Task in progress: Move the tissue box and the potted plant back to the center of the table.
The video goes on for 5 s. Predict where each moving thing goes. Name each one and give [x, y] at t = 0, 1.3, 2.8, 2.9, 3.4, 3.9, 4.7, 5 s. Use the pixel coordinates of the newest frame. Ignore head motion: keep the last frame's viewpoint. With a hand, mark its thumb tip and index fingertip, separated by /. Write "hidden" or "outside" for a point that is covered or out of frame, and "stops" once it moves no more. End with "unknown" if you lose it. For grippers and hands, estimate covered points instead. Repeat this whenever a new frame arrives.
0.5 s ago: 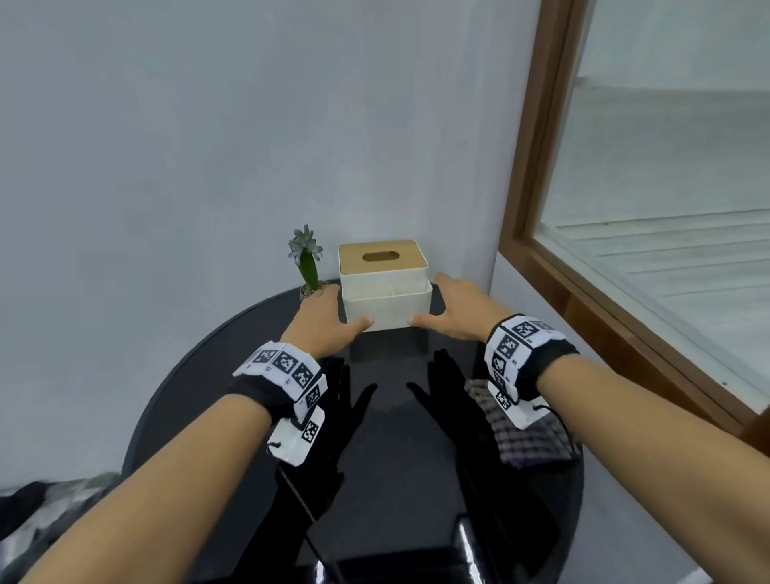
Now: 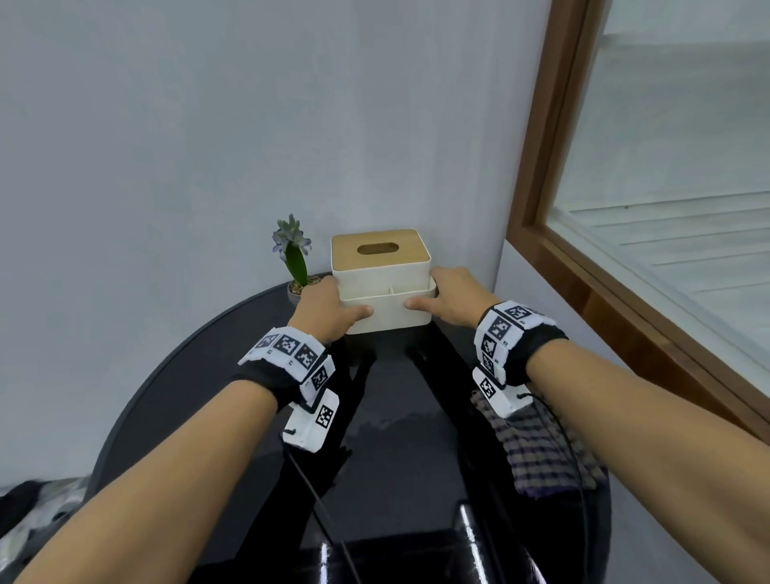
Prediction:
white tissue box with wooden lid: [383, 281] [401, 389] [405, 370] [404, 370] [403, 378] [406, 372] stops
left hand: [371, 308]/[354, 289] [366, 441]/[344, 395] [368, 434]/[343, 392] [365, 434]/[342, 392] [337, 433]/[305, 371] [303, 379]/[273, 335] [318, 300]/[295, 293] [318, 301]/[300, 295]
right hand: [408, 302]/[426, 293] [441, 443]/[459, 404] [446, 429]/[461, 382] [446, 430]/[462, 382] [427, 407]/[448, 333] [332, 376]/[360, 314] [315, 359]/[339, 307] [317, 360]/[341, 308]

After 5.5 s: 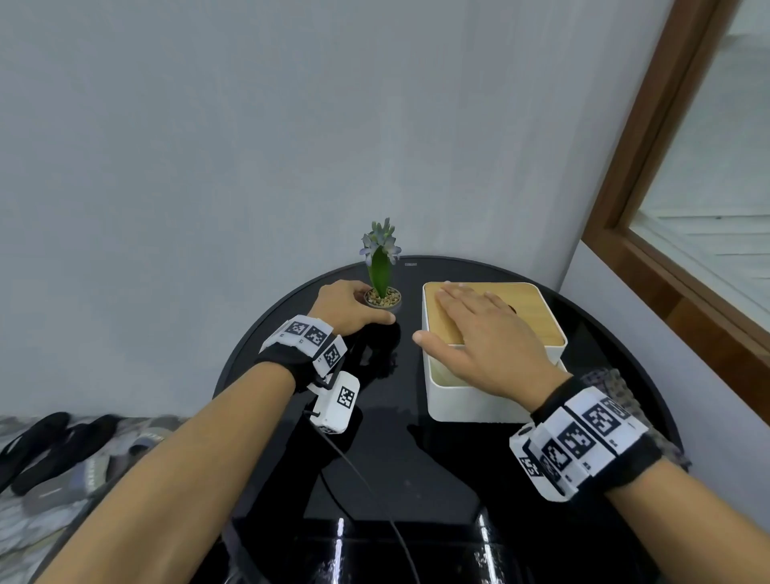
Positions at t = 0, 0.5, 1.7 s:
small potted plant with blue flower: [381, 272] [378, 316] [378, 322]
left hand: [396, 316]/[380, 296] [391, 364]/[373, 331] [395, 374]/[370, 338]

